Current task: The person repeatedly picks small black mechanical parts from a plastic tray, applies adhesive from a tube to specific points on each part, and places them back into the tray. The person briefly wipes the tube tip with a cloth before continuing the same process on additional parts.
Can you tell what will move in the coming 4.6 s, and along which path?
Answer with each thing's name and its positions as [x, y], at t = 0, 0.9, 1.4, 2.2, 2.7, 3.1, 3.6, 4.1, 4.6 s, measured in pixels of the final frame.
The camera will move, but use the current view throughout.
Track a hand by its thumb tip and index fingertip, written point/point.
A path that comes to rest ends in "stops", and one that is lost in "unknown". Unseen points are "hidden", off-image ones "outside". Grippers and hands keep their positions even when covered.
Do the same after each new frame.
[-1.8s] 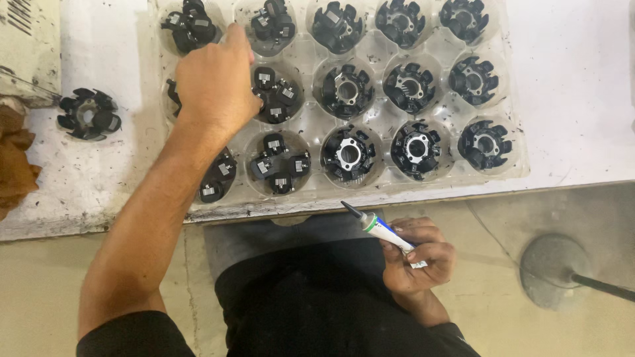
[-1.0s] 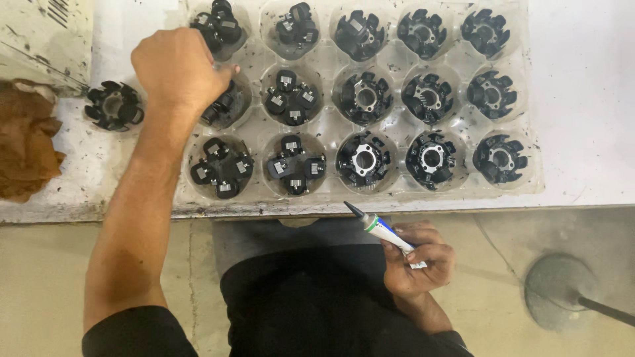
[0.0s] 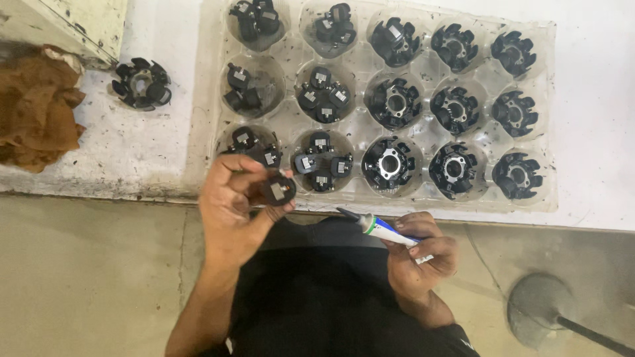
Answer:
white and blue adhesive tube: [387, 231] [357, 243] [357, 245] [364, 242] [361, 241] [395, 242] [392, 239] [389, 233] [403, 234]
small black coil part: [279, 189] [301, 213] [298, 214] [318, 224] [315, 223] [283, 192] [260, 79] [269, 83] [269, 83]
small black coil part: [252, 98] [252, 98] [252, 98] [252, 98] [252, 98] [252, 98] [250, 95] [248, 91] [246, 85]
left hand: [290, 201]/[260, 171] [303, 228]/[300, 195] [305, 228]/[299, 196] [313, 238]/[319, 210] [304, 234]/[317, 212] [291, 205]/[277, 176] [269, 91]/[254, 68] [262, 101]/[261, 71] [245, 106]/[233, 65]
right hand: [382, 239]/[415, 248] [369, 241]/[388, 260] [368, 244]/[387, 263] [370, 241]/[395, 260] [367, 240]/[394, 257] [392, 244]/[426, 265] [389, 245]/[421, 261] [389, 237]/[418, 252] [401, 235]/[430, 253]

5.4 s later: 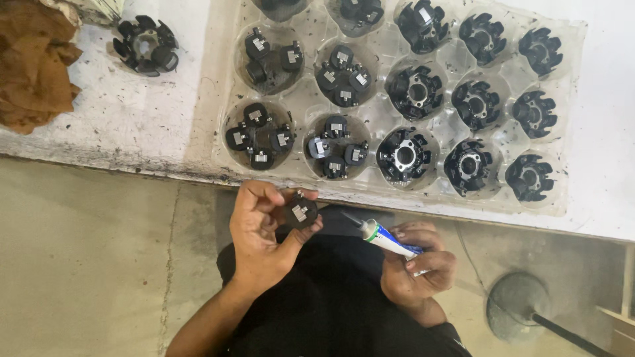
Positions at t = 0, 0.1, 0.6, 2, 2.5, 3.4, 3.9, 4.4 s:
white and blue adhesive tube: [386, 240] [380, 241] [373, 246] [371, 241] [373, 238] [388, 245] [382, 239] [379, 237]
small black coil part: [301, 212] [297, 208] [312, 210] [316, 208] [331, 217] [313, 207] [269, 74] [274, 80]
left hand: [312, 224]/[283, 204] [311, 220]/[287, 194] [315, 220]/[311, 192] [326, 223]/[319, 186] [325, 231]/[333, 201] [316, 216]/[313, 187] [261, 87]/[271, 62] [261, 92]/[279, 68]
right hand: [381, 243]/[415, 260] [375, 242]/[408, 260] [379, 241]/[406, 261] [379, 238]/[401, 261] [380, 238]/[403, 260] [388, 244]/[419, 266] [380, 246]/[409, 261] [379, 241]/[406, 259]

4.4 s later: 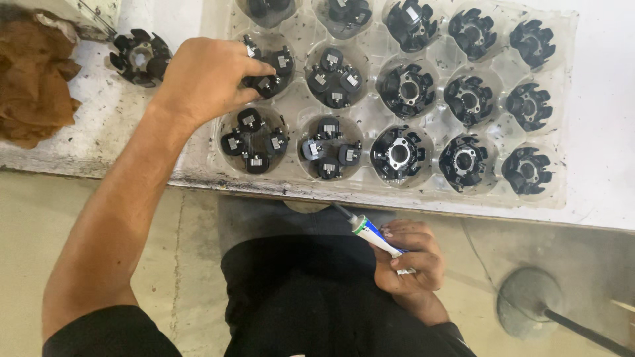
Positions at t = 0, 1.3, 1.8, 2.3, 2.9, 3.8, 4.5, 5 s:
white and blue adhesive tube: [373, 235] [382, 231] [385, 235] [389, 249] [378, 247] [375, 244] stops
small black coil part: hidden [266, 132] [320, 202] [330, 220] [327, 211] [326, 206] [334, 220] [331, 220]
left hand: [253, 97]/[269, 73] [273, 149]/[244, 106] [326, 222]/[316, 186] [332, 233]/[330, 202] [328, 227]/[327, 191] [334, 226]/[329, 189] [326, 236]/[334, 207] [320, 231]/[333, 209]
right hand: [372, 239]/[400, 255] [382, 237]/[407, 252] [380, 237]/[412, 254] [389, 247]/[426, 265] [387, 243]/[410, 266] [384, 244]/[409, 267] [382, 240]/[404, 265] [379, 240]/[401, 262]

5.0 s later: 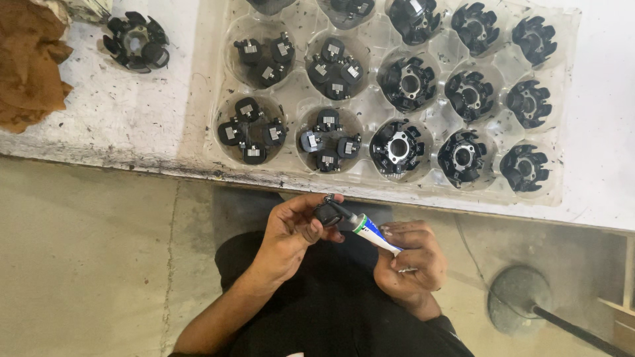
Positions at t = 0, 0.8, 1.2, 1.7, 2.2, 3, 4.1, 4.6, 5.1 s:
white and blue adhesive tube: [373, 233] [399, 229] [396, 224] [388, 224] [391, 224] [395, 220] [401, 220] [380, 242] [373, 239]
small black coil part: [328, 213] [245, 67] [252, 30] [256, 13] [246, 61] stops
small black coil part: [249, 51] [249, 51] hidden hidden hidden hidden [285, 160] [312, 203] [320, 202]
left hand: [318, 224]/[331, 202] [252, 81]/[229, 54] [263, 40]/[239, 38] [273, 18]/[247, 16] [253, 76]/[229, 51] [265, 33]/[231, 24] [302, 181]/[281, 125] [314, 214]/[312, 181] [320, 217]/[322, 181]
right hand: [377, 234]/[398, 256] [397, 229]/[425, 251] [394, 228]/[420, 247] [387, 225]/[411, 244] [390, 226]/[414, 245] [394, 222]/[417, 238] [389, 224]/[423, 239] [380, 240]/[412, 262] [383, 233]/[405, 258]

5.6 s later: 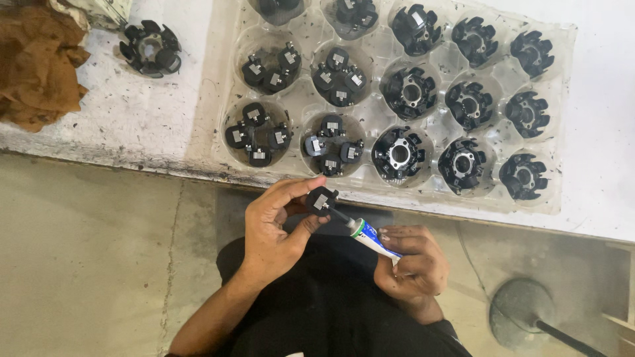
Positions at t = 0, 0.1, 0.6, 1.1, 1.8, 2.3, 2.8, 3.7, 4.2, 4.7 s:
white and blue adhesive tube: [371, 238] [371, 238] [389, 243] [375, 235] [393, 237] [394, 224] [383, 220] [382, 219] [299, 222] [257, 227]
stained brown cloth: [38, 65] [38, 65] [38, 65] [38, 65] [38, 65] [38, 65] [38, 65] [38, 65] outside [19, 80]
small black coil part: [320, 200] [319, 201] [329, 208] [332, 211] [310, 189] [260, 29] [262, 45] stops
left hand: [323, 216]/[323, 180] [322, 216]/[322, 180] [330, 225]/[330, 191] [323, 222]/[332, 196] [318, 202]/[311, 172] [249, 34]/[258, 14] [244, 42]/[263, 37] [193, 68]/[192, 47] outside/[24, 68] [31, 63]/[4, 46]
right hand: [381, 237]/[401, 260] [380, 236]/[402, 260] [389, 236]/[422, 259] [380, 232]/[401, 257] [390, 237]/[419, 253] [390, 226]/[419, 242] [379, 224]/[405, 236] [378, 222]/[403, 236] [302, 226]/[324, 235] [261, 231]/[280, 239]

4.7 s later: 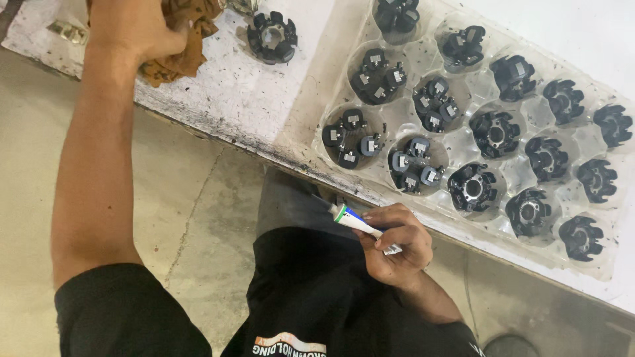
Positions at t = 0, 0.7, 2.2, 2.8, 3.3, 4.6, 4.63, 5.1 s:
white and blue adhesive tube: [357, 223] [310, 176] [365, 193] [369, 196] [327, 181] [315, 200] [316, 198] [341, 199]
stained brown cloth: [171, 40] [240, 100] [267, 119] [275, 107] [278, 148] [263, 170] [265, 168] [282, 196]
left hand: [175, 26]/[161, 6] [206, 137]/[216, 124] [256, 166]/[244, 144] [269, 134]/[266, 123] [276, 166]/[268, 151] [269, 197]/[262, 184] [269, 193]/[263, 181] [299, 228]/[292, 225]
right hand: [358, 228]/[382, 240] [311, 184]/[331, 195] [368, 198]/[390, 203] [372, 202]/[395, 207] [330, 187]/[351, 191] [345, 208]/[360, 197] [346, 209]/[361, 198] [359, 196]/[366, 184]

